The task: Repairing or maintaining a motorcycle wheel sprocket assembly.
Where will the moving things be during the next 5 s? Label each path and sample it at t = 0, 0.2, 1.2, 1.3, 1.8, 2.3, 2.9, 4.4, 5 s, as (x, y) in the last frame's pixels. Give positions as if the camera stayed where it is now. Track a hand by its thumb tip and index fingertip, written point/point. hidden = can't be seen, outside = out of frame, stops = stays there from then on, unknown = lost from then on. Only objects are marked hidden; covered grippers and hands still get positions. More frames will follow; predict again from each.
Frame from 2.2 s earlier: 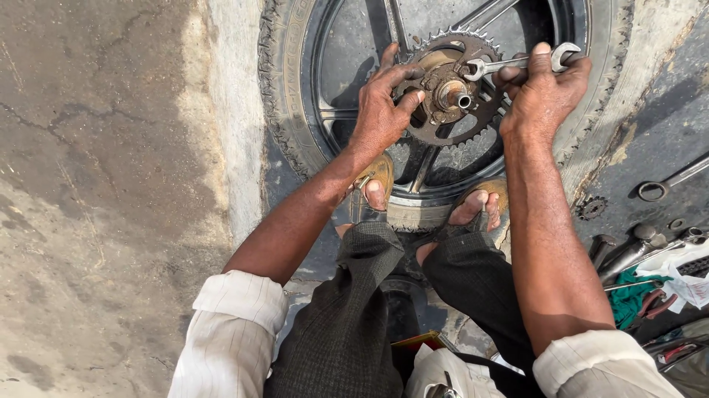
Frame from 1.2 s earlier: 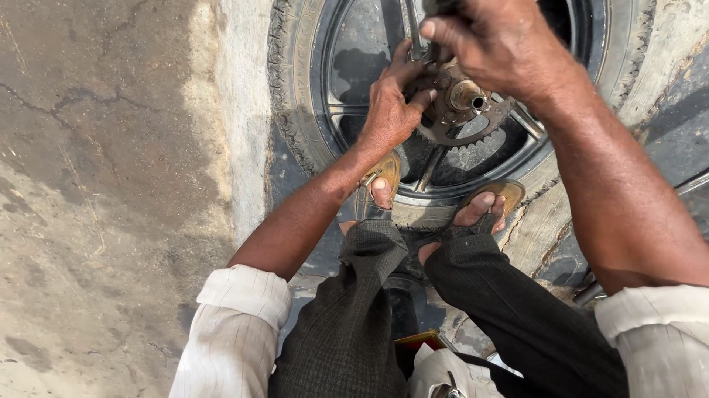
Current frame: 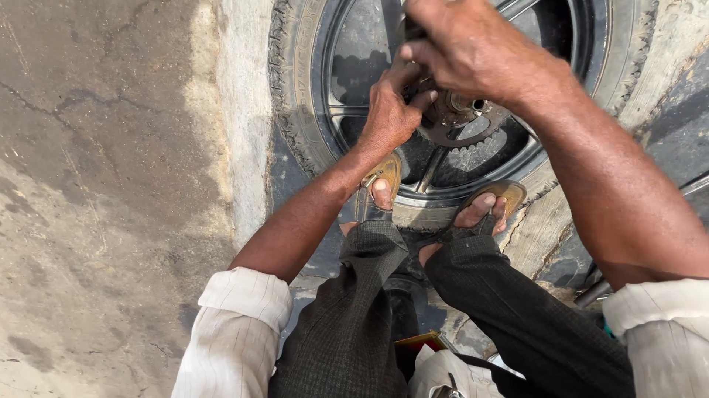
steel double open-ended wrench: (414, 39) (541, 42) (403, 61) (496, 42) (543, 57) (399, 69) (554, 83) (492, 62) (526, 68)
left hand: (432, 96)/(431, 77) (438, 96)/(439, 72) (429, 94)/(424, 75) (431, 98)/(430, 74) (436, 93)/(437, 70) (438, 90)/(435, 71) (492, 26)/(489, 2) (452, 75)/(460, 63) (461, 78)/(464, 68)
right hand: (424, 60)/(416, 38) (553, 16)/(564, 4) (424, 70)/(420, 52) (470, 36)/(476, 30) (568, 36)/(581, 42) (422, 66)/(410, 51) (563, 44)/(571, 44) (488, 65)/(498, 45) (517, 53)/(523, 31)

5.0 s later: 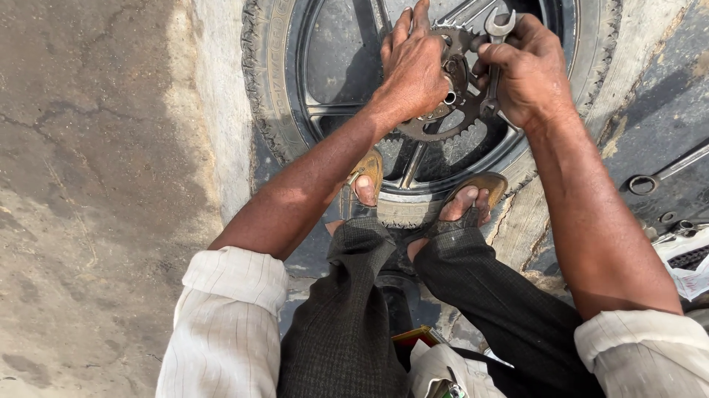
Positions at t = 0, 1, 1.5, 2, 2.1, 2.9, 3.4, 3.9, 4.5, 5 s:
steel double open-ended wrench: (495, 64) (502, 47) (516, 35) (517, 55) (518, 62) (514, 69) (456, 42) (518, 100) (497, 72) (507, 115)
left hand: (435, 77)/(437, 67) (433, 70)/(438, 60) (441, 72)/(446, 57) (434, 72)/(439, 67) (435, 72)/(439, 69) (437, 70)/(442, 56) (433, 70)/(439, 57) (434, 72)/(438, 58) (434, 67)/(441, 41) (436, 69)/(444, 51)
right hand: (485, 50)/(489, 28) (523, 30)/(533, 19) (533, 20)/(537, 6) (533, 48)/(542, 42) (535, 57)/(545, 52) (526, 68)/(538, 66) (466, 20)/(461, 14) (529, 94)/(552, 87) (505, 62)/(525, 45) (523, 117)/(547, 108)

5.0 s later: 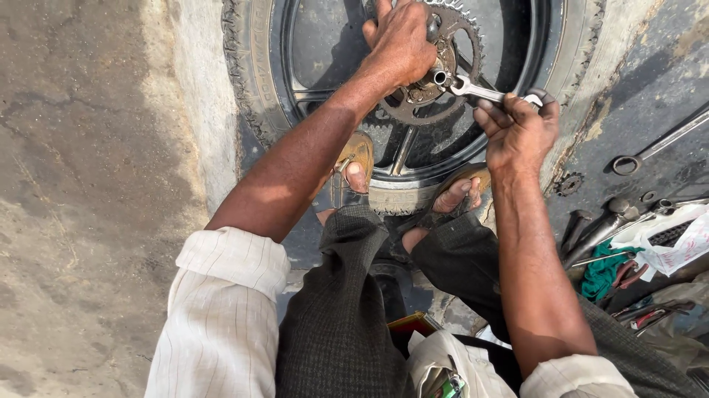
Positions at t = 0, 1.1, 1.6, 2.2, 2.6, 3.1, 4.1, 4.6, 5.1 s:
steel double open-ended wrench: (495, 96) (484, 61) (539, 82) (495, 50) (503, 56) (428, 31) (333, 75) (405, 35) (409, 20)
rusty toothed sprocket with hub carrier: (431, 69) (434, 68) (431, 73) (432, 79) (431, 76) (428, 75) (426, 58) (417, 70) (423, 67)
left hand: (423, 52)/(430, 33) (428, 51)/(431, 40) (383, 51)/(381, 12) (392, 72)/(388, 63) (439, 87)/(437, 39) (417, 38)/(426, 32) (362, 71)/(362, 52) (380, 63)/(386, 30) (381, 71)/(380, 43)
right hand: (511, 98)/(535, 88) (499, 62)/(503, 50) (556, 74)/(568, 65) (507, 41)/(497, 51) outside outside (351, 90)/(335, 78) (390, 31)/(391, 14) (423, 3)/(420, 5)

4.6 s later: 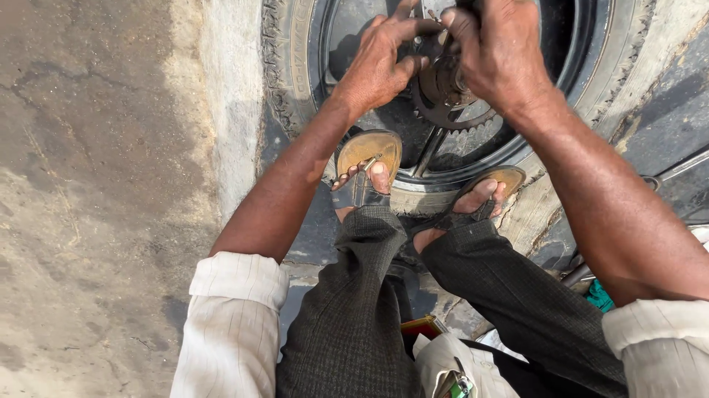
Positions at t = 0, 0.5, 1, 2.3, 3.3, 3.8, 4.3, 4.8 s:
steel double open-ended wrench: (456, 39) (453, 23) (431, 28) hidden (448, 121) (487, 161) (627, 60) (608, 62)
rusty toothed sprocket with hub carrier: (456, 75) (462, 73) (459, 75) (462, 78) (473, 75) (469, 76) (529, 1) (461, 86)
left hand: (419, 63)/(430, 31) (418, 72)/(422, 44) (412, 72)/(418, 47) (412, 69)/(418, 39) (467, 48)/(486, 14) (478, 24)/(471, 8) outside (446, 145)/(438, 132)
right hand: (440, 33)/(445, 15) (469, 7)/(466, 9) (433, 9)/(432, 8) unknown

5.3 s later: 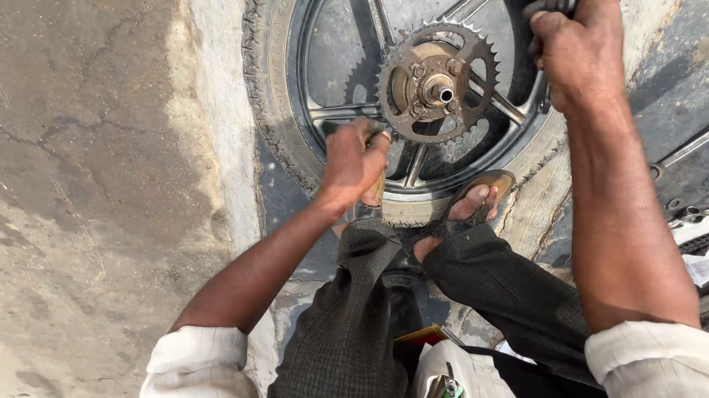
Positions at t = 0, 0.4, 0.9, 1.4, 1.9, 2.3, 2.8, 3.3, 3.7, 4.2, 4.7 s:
steel double open-ended wrench: (545, 61) (534, 117) (516, 76) (498, 34) (502, 82) (504, 74) (522, 98) (490, 127) (504, 103) (537, 77) (452, 139)
left hand: (390, 138)/(386, 130) (396, 76)/(388, 71) (407, 113)/(398, 117) (398, 121)/(386, 120) (380, 76)/(367, 73) (394, 85)/(379, 95) (429, 102)/(418, 52) (436, 104)/(427, 60) (436, 105)/(428, 63) stops
right hand: (521, 20)/(526, 1) (551, 86)/(543, 79) (496, 53)/(499, 55) (477, 37)/(480, 37) (484, 74)/(483, 81) (492, 66)/(493, 73) (544, 85)/(549, 84) (500, 133)/(514, 132) (507, 105)/(510, 97) (526, 91)/(525, 84) (451, 134)/(442, 141)

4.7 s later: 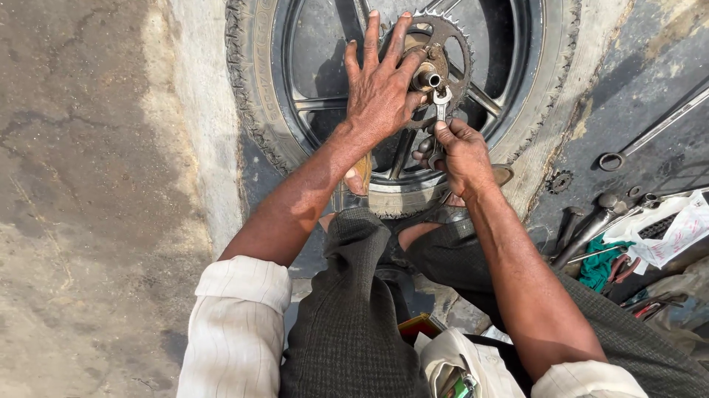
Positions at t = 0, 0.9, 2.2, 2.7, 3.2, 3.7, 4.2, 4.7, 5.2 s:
steel double open-ended wrench: (440, 127) (467, 53) (462, 114) (453, 114) (463, 72) (445, 118) (470, 61) (432, 122) (433, 123)
right hand: (439, 121)/(431, 129) (476, 68)/(471, 58) (456, 105)/(452, 103) (453, 99)/(450, 95) (462, 81)/(463, 81) (445, 102)/(439, 106) (470, 76)/(476, 72) (436, 101)/(425, 104) (436, 104)/(428, 109)

